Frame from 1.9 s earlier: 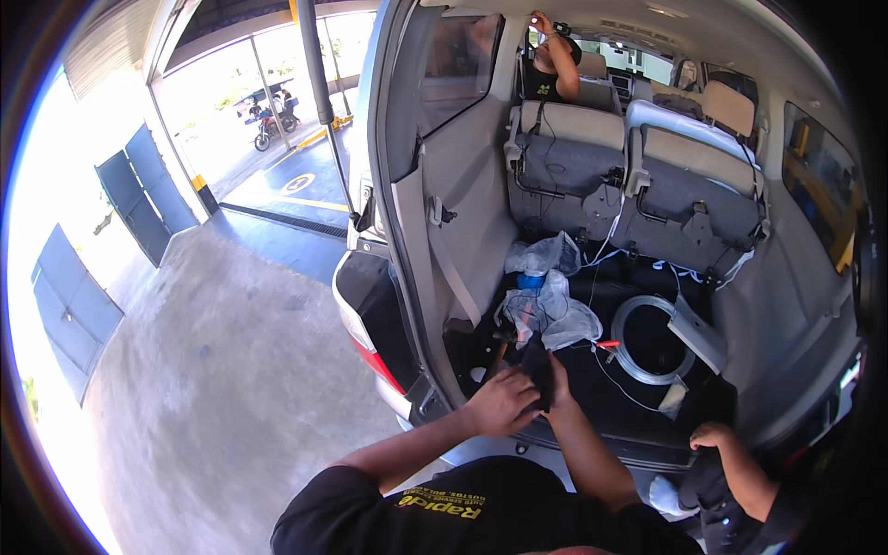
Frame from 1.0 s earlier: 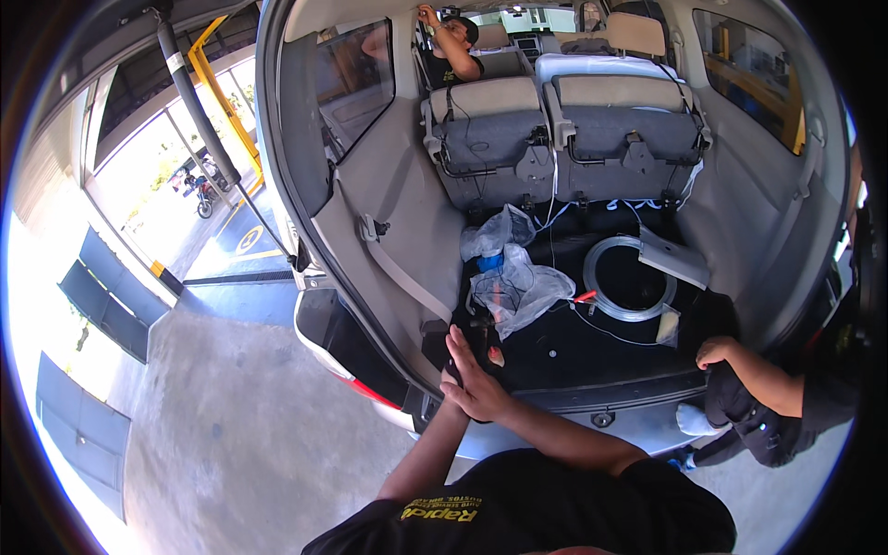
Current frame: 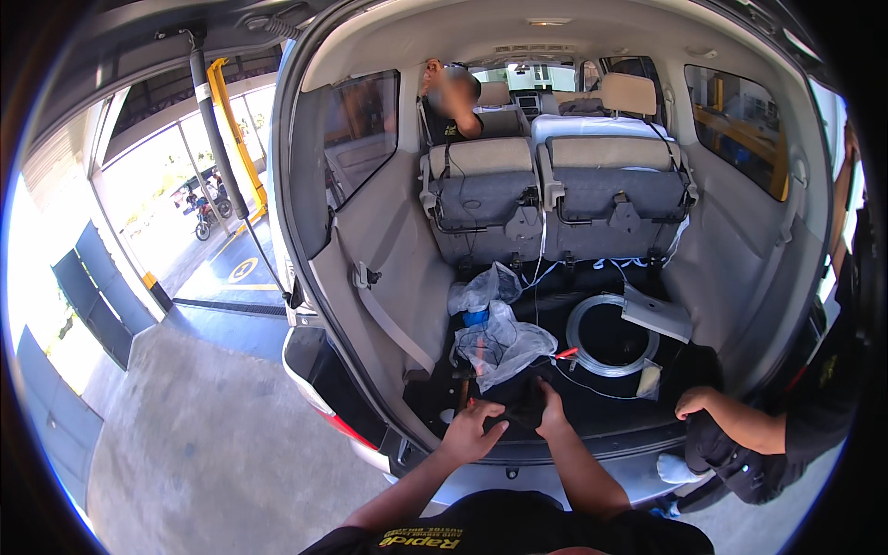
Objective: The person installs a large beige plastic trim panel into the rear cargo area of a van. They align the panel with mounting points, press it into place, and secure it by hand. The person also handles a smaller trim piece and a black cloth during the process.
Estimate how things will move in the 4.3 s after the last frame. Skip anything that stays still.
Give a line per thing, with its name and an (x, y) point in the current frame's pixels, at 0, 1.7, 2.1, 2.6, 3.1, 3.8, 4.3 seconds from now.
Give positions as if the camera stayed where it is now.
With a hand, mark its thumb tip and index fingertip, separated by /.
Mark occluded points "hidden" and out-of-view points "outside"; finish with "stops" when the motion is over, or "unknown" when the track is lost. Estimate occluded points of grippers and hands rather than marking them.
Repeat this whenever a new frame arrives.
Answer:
black cloth: (520, 407) (580, 420) stops
left hand: (506, 429)/(501, 404) (316, 25)/(310, 7) (321, 16)/(319, 7) (325, 11)/(320, 2) outside outside outside
right hand: (539, 379)/(516, 380) (514, 2)/outside outside outside outside outside outside

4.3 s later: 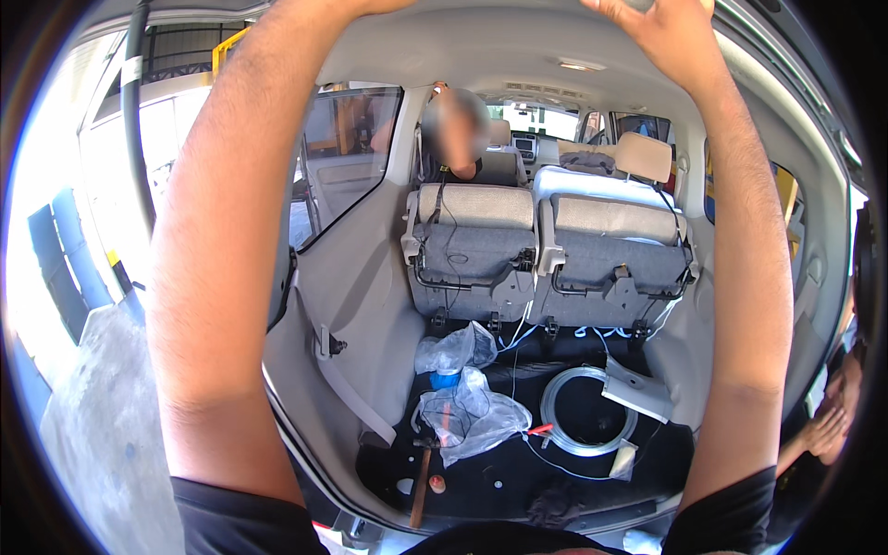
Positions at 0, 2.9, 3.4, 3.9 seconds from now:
left hand: outside (243, 133)/(201, 59) (239, 225)/(186, 196) (413, 507)/(405, 490)
right hand: outside (516, 413)/(492, 385) (505, 466)/(476, 445) (553, 389)/(561, 349)

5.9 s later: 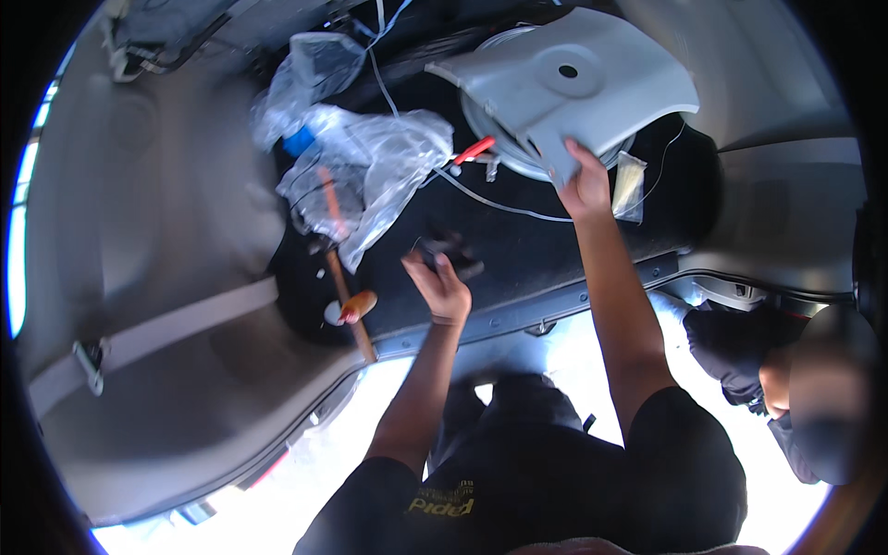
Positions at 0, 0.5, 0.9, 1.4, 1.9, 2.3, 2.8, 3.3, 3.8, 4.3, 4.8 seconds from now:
black cloth: (450, 253) (336, 498) (310, 538) outside outside outside outside outside outside outside hidden
large beige plastic trim panel: (572, 86) (511, 165) (468, 184) (401, 242) (445, 258) (399, 212) (485, 193) (514, 159) (556, 154) (480, 247) (324, 315)
left hand: (441, 256)/(429, 245) (410, 355)/(357, 279) (378, 440)/(295, 362) (272, 481)/(255, 412) (320, 516)/(244, 478) (427, 551)/(389, 542) (352, 510)/(292, 497) (287, 480)/(223, 460) (360, 516)/(296, 552) (330, 540)/(140, 424) unknown
right hand: (569, 141)/(568, 118) (508, 380)/(500, 336) (460, 483)/(444, 438) (457, 536)/(430, 495) (435, 538)/(418, 510) (448, 535)/(440, 505) (464, 516)/(449, 477) (462, 532)/(453, 502) (480, 550)/(466, 513) outside/(452, 520) (468, 530)/(430, 510)

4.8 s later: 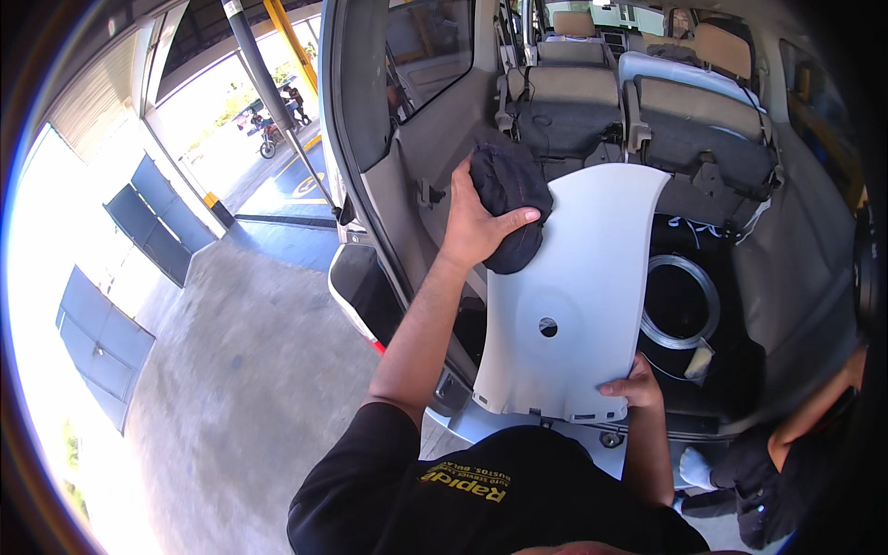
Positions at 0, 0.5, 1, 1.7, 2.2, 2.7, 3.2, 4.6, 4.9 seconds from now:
black cloth: (509, 201) (512, 209) (408, 204) (408, 294) (382, 189) (389, 164) (497, 290) hidden hidden
large beige plastic trim panel: (569, 291) (544, 299) (512, 301) (483, 204) (411, 95) (387, 89) (558, 201) (606, 349) (621, 352)
left hand: (529, 208)/(477, 162) (519, 209)/(493, 198) (410, 189)/(388, 185) (418, 285)/(411, 258) (383, 172)/(347, 107) (384, 142)/(343, 88) (496, 299)/(492, 272) (572, 399)/(576, 386) (527, 340)/(519, 346)
right hand: (603, 390)/(598, 355) (604, 351)/(604, 335) (576, 326)/(574, 321) (537, 237)/(527, 238) (479, 105)/(474, 102) (435, 94)/(421, 94) (552, 218)/(528, 208) (632, 364)/(625, 356) (626, 378)/(623, 369)

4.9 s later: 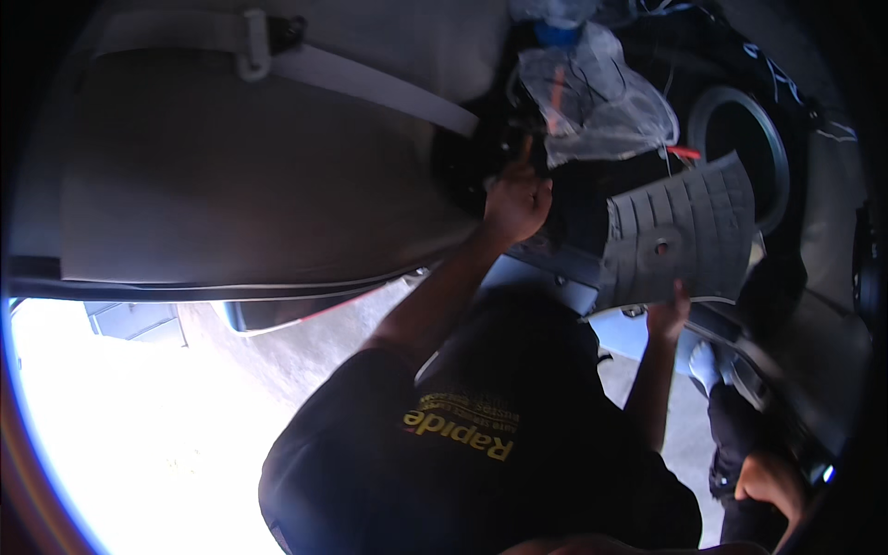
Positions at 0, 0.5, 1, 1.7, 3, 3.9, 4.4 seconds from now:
black cloth: hidden hidden hidden (452, 257) (536, 384) (542, 399) (533, 403)
large beige plastic trim panel: (680, 236) (660, 200) (655, 179) (612, 213) (627, 325) (632, 314) (648, 315)
small white plastic clip: hidden hidden hidden (483, 234) (573, 333) (583, 352) (609, 359)
left hand: (552, 197)/(540, 201) (517, 169)/(512, 163) (521, 166)/(518, 161) (486, 248)/(477, 227) (573, 341)/(551, 330) (598, 355)/(577, 321) (607, 386)/(589, 298)
right hand: (678, 286)/(675, 256) (649, 212)/(651, 196) (638, 185)/(639, 166) (657, 344)/(639, 247) (531, 453)/(615, 329) (549, 429)/(622, 354) (548, 454)/(621, 338)

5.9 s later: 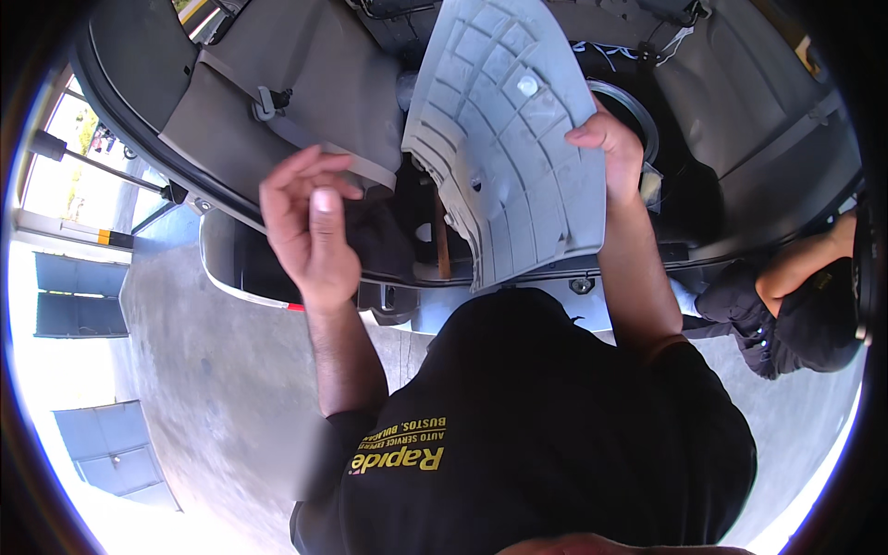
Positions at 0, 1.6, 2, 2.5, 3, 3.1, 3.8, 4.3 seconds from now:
black cloth: (372, 233) hidden (219, 119) hidden hidden hidden hidden hidden
large beige plastic trim panel: (506, 146) outside outside outside outside outside outside outside
small white plastic clip: (527, 85) outside outside hidden hidden hidden hidden hidden
left hand: (325, 179)/(319, 149) (398, 173)/(381, 152) outside/(171, 11) (215, 116)/(159, 78) (225, 103)/(197, 42) (220, 99)/(199, 42) (224, 98)/(201, 49) (223, 110)/(204, 57)
right hand: (582, 129)/(528, 68) outside outside outside outside outside unknown

